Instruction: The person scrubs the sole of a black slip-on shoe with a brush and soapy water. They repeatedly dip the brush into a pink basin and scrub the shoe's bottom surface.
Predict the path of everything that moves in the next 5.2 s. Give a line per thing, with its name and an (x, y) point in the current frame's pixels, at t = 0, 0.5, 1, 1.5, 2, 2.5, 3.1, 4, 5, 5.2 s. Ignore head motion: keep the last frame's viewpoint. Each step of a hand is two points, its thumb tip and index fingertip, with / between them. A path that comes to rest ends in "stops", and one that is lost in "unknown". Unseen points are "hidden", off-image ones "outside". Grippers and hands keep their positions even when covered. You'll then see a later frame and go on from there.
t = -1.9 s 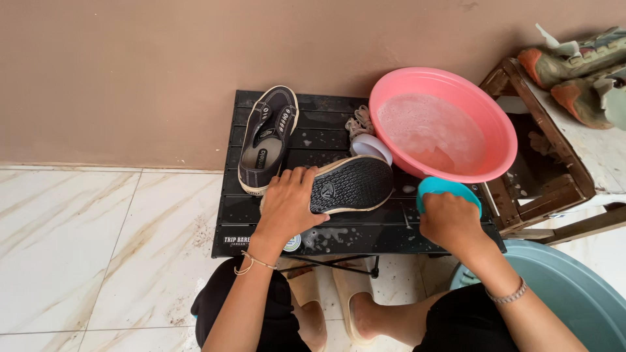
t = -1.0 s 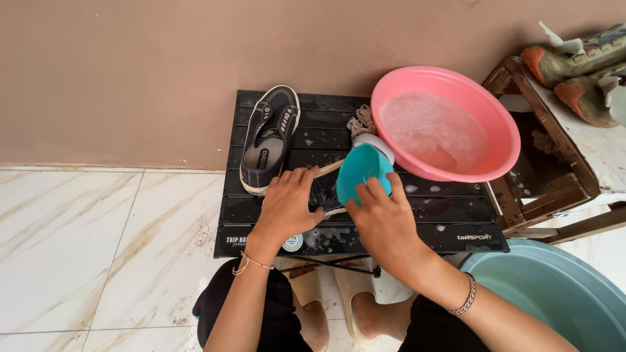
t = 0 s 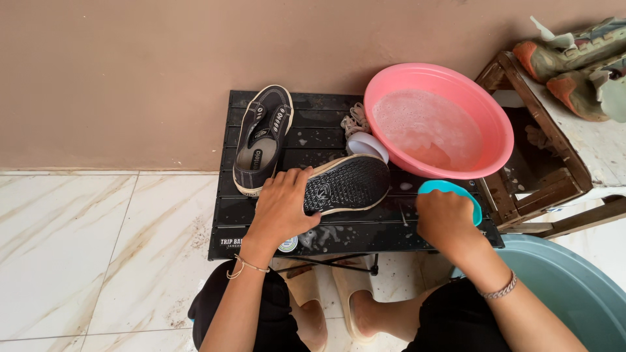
thin metal pick tool: (403, 215) (403, 215) (383, 212) (361, 208) (336, 214) hidden hidden hidden hidden hidden
left hand: (318, 216)/(312, 170) (301, 223)/(306, 171) (303, 224)/(302, 176) (314, 229)/(305, 181) stops
right hand: (436, 218)/(433, 218) (384, 165)/(384, 156) (400, 213)/(405, 218) (375, 217)/(369, 215) (345, 218)/(342, 220) (337, 219)/(333, 226) (333, 218)/(332, 225) (332, 221)/(330, 230) (335, 214)/(327, 228) (338, 202)/(329, 215)

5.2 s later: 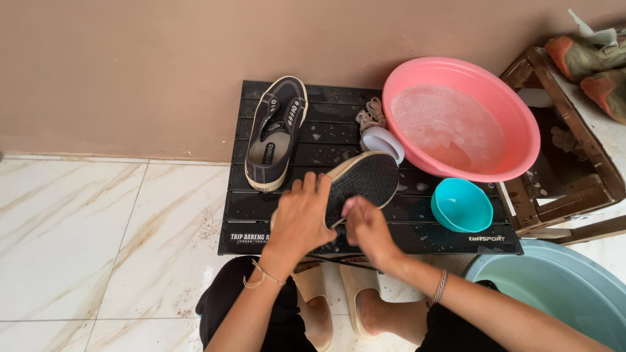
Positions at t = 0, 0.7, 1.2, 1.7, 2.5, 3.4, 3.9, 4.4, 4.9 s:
right hand: (352, 201)/(342, 214) (353, 214)/(352, 222) (350, 210)/(347, 221) (351, 206)/(343, 220) (349, 206)/(344, 217) (351, 204)/(346, 214) (342, 202)/(345, 209) (340, 201)/(351, 213) (347, 194)/(356, 207)

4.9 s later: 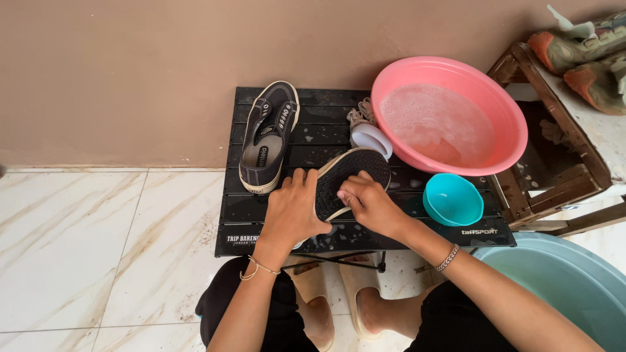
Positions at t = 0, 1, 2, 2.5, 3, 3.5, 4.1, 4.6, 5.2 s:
thin metal pick tool: hidden hidden hidden hidden hidden (341, 199) (343, 199) (364, 203) (371, 209)
right hand: (339, 192)/(348, 205) (335, 199)/(349, 211) (343, 202)/(351, 211) (336, 199)/(349, 211) (342, 203)/(348, 215) (337, 212)/(335, 204) (340, 209)/(339, 205) (362, 222)/(356, 214) (363, 220)/(356, 218)

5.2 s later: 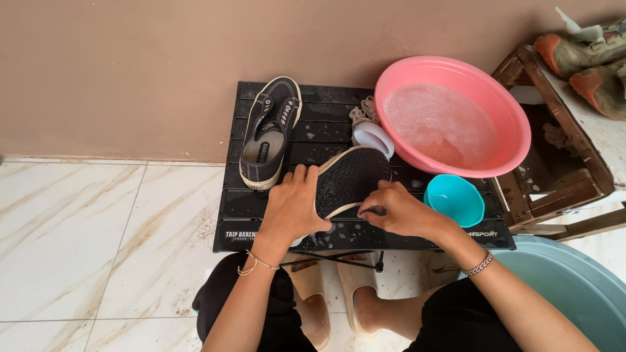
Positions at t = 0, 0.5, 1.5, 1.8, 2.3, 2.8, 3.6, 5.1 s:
thin metal pick tool: (372, 208) hidden hidden hidden hidden hidden hidden (343, 168)
right hand: (364, 219)/(357, 217) (373, 234)/(369, 226) (350, 199)/(356, 206) (352, 200)/(351, 211) (351, 202)/(352, 212) (346, 183)/(351, 195) (346, 190)/(345, 200) (340, 191)/(333, 183)

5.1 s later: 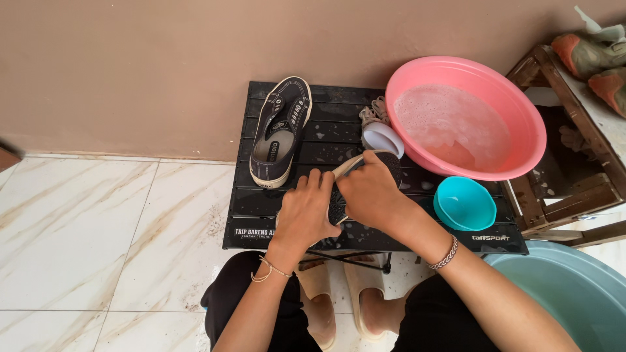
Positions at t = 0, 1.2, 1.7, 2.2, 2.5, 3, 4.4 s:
right hand: (350, 191)/(342, 184) (348, 190)/(346, 191) (346, 190)/(350, 200) (342, 189)/(343, 199) (351, 178)/(345, 188) (370, 175)/(364, 160) (371, 200)/(371, 213)

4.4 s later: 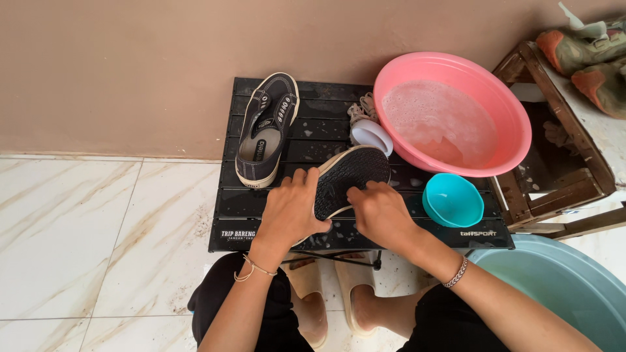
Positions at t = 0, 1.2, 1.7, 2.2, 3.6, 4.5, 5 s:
left hand: (324, 225)/(313, 179) (324, 223)/(313, 180) (325, 225)/(314, 181) (325, 223)/(313, 181) (325, 225)/(313, 183) (312, 189)/(315, 174) (314, 189)/(316, 173)
right hand: (360, 198)/(360, 211) (353, 201)/(349, 202) (355, 202)/(355, 210) (349, 195)/(350, 208) (349, 196)/(347, 204) (334, 207)/(343, 218) (338, 212)/(341, 224)

